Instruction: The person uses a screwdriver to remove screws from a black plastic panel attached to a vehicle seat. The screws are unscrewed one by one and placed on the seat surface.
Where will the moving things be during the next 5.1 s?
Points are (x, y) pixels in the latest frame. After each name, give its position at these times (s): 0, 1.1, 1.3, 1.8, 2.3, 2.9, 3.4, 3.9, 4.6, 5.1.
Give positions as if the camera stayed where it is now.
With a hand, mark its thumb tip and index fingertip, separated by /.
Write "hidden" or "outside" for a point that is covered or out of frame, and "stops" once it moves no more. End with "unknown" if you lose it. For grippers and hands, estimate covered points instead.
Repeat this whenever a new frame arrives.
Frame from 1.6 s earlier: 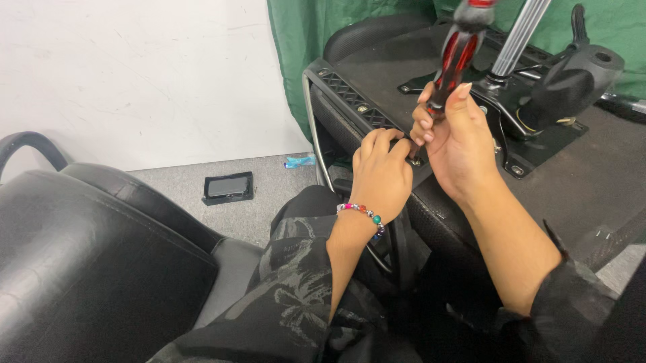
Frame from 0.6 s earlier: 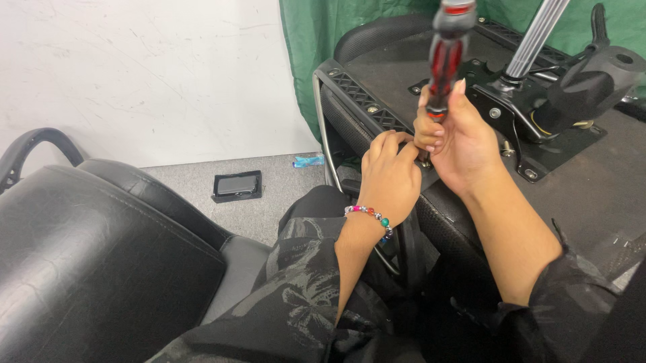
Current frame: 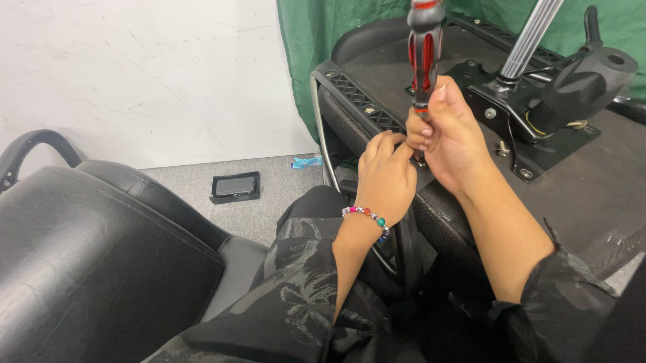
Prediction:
red and black screwdriver: (424, 79) (429, 85) (437, 86) (446, 80) (465, 85) (457, 79) (469, 74) (437, 86) (433, 82) (473, 82)
left hand: (407, 165)/(413, 151) (404, 163)/(411, 151) (408, 167)/(416, 157) (403, 167)/(418, 158) (400, 165)/(418, 158) (399, 164)/(416, 157) (397, 162)/(414, 156) (403, 163)/(412, 161) (427, 145)/(434, 133) (433, 150)/(423, 148)
right hand: (442, 88)/(424, 97) (448, 90)/(414, 111) (448, 82)/(418, 117) (456, 85)/(430, 91) (492, 67)/(445, 111) (481, 75)/(439, 104) (479, 81)/(451, 92) (426, 119)/(435, 105) (430, 114)/(418, 92) (433, 109)/(444, 98)

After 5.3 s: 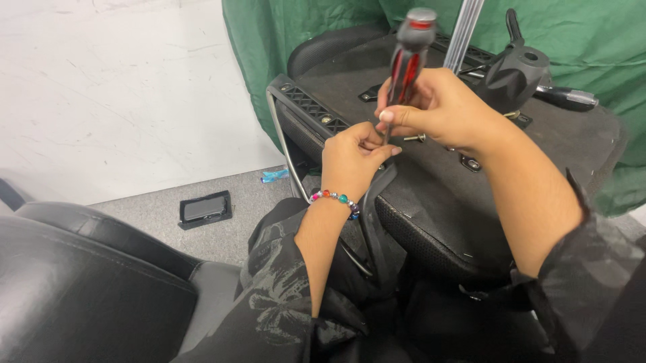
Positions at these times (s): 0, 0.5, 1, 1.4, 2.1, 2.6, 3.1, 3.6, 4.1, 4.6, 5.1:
red and black screwdriver: (403, 83) (429, 82) (413, 87) (396, 81) (393, 83) (405, 83) (400, 84) (435, 88) (411, 88) (412, 87) (403, 86)
left hand: (396, 150)/(381, 150) (393, 147)/(394, 136) (392, 143)/(401, 137) (392, 141)/(396, 139) (393, 146)/(389, 142) (394, 147)/(387, 141) (387, 146)/(377, 137) (390, 148)/(383, 142) (395, 155)/(396, 142) (395, 151)/(393, 137) (390, 142)/(394, 145)
right hand: (385, 118)/(384, 111) (392, 106)/(405, 95) (391, 123)/(393, 109) (384, 117)/(378, 102) (391, 112)/(377, 93) (414, 91)/(385, 106) (423, 87)/(383, 114) (402, 86)/(406, 95) (381, 103)/(397, 94) (387, 105)/(393, 96) (412, 96)/(410, 82)

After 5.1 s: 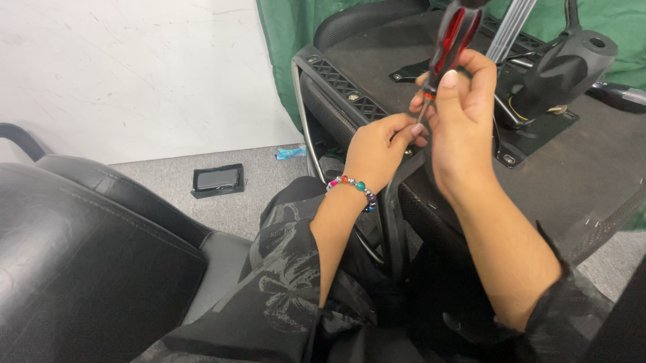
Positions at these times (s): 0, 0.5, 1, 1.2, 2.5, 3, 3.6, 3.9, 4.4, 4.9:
red and black screwdriver: (441, 65) (442, 71) (423, 70) (430, 69) (438, 67) (429, 68) (419, 65) (441, 63) (426, 66) (422, 71)
left hand: (418, 127)/(422, 130) (419, 132)/(414, 131) (410, 137)/(412, 130) (413, 135)/(414, 130) (420, 131)/(411, 130) (414, 137)/(409, 132) (411, 136)/(408, 133) (415, 135)/(411, 129) (412, 130)/(404, 128) (410, 132)/(402, 128)
right hand: (451, 76)/(450, 61) (473, 59)/(428, 81) (456, 58)/(410, 84) (465, 54)/(413, 98) (472, 63)/(413, 88) (448, 66)/(408, 85) (459, 65)/(406, 84) (459, 66)/(419, 73) (449, 62)/(409, 79) (442, 67)/(410, 79)

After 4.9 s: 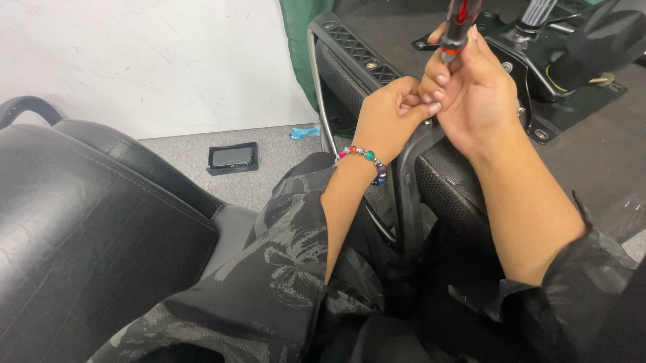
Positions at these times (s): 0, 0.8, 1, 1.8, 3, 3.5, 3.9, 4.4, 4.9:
red and black screwdriver: (455, 34) (454, 30) (461, 27) (425, 22) (454, 19) (434, 26) (447, 22) (450, 24) (472, 21)
left hand: (436, 105)/(427, 101) (430, 107)/(419, 101) (431, 115)/(419, 88) (432, 117)/(425, 107) (435, 117)/(428, 112) (432, 118)/(421, 106) (430, 115)/(424, 106) stops
right hand: (480, 27)/(441, 43) (481, 22)/(438, 38) (493, 16)/(431, 45) (459, 24)/(439, 31) (483, 10)/(447, 29) (463, 18)/(425, 37) (467, 14)/(434, 35) (481, 11)/(433, 42) (507, 8)/(456, 30)

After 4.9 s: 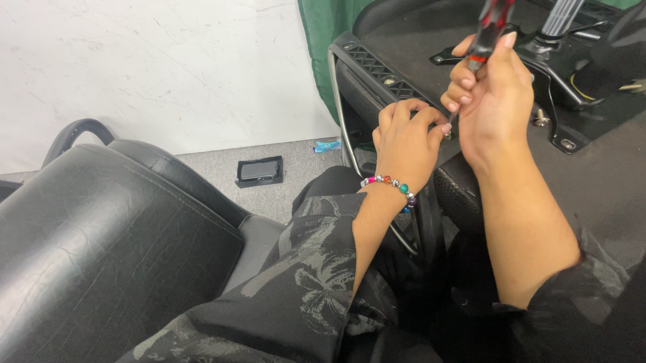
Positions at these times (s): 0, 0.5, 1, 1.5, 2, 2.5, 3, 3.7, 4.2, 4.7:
red and black screwdriver: (482, 44) (471, 46) (459, 43) (478, 34) (490, 32) (476, 40) (468, 47) (486, 44) (533, 37) (597, 54)
left hand: (445, 129)/(441, 126) (445, 131)/(440, 125) (446, 132)/(436, 123) (445, 129)/(437, 122) (446, 131)/(443, 122) (453, 107)/(458, 99) (463, 119)/(455, 109) (453, 115)/(458, 111) (474, 114)/(466, 113) (458, 134)/(449, 127)
right hand: (516, 32)/(467, 53) (507, 30)/(451, 62) (487, 39)/(439, 60) (492, 52)/(456, 64) (468, 68)/(467, 72) (462, 81)/(477, 49) (472, 62)/(470, 54) (483, 60)/(477, 45) (500, 50)/(525, 19) (580, 56)/(577, 49)

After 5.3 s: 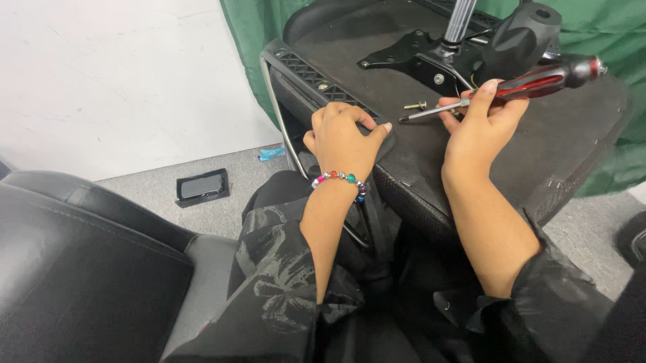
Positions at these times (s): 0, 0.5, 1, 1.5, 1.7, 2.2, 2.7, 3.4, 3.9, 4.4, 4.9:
red and black screwdriver: (507, 91) (474, 90) (428, 101) (422, 106) (422, 107) (423, 107) (424, 106) (421, 108) (425, 104) (464, 93) (452, 95)
left hand: (388, 130)/(373, 131) (378, 132)/(377, 128) (392, 118)/(382, 115) (389, 121)/(382, 121) (395, 121)/(379, 124) (392, 118)/(382, 120) (382, 126)/(383, 121) (389, 121)/(378, 124) (391, 101)/(373, 104) (385, 89)/(376, 99) (384, 96)/(386, 101)
right hand: (492, 84)/(495, 84) (442, 86)/(461, 83) (403, 106)/(408, 88) (399, 113)/(398, 93) (400, 114)/(400, 93) (399, 112)/(398, 94) (400, 113)/(401, 93) (398, 111)/(398, 94) (401, 107)/(404, 85) (447, 79)/(442, 76) (431, 80)/(422, 83)

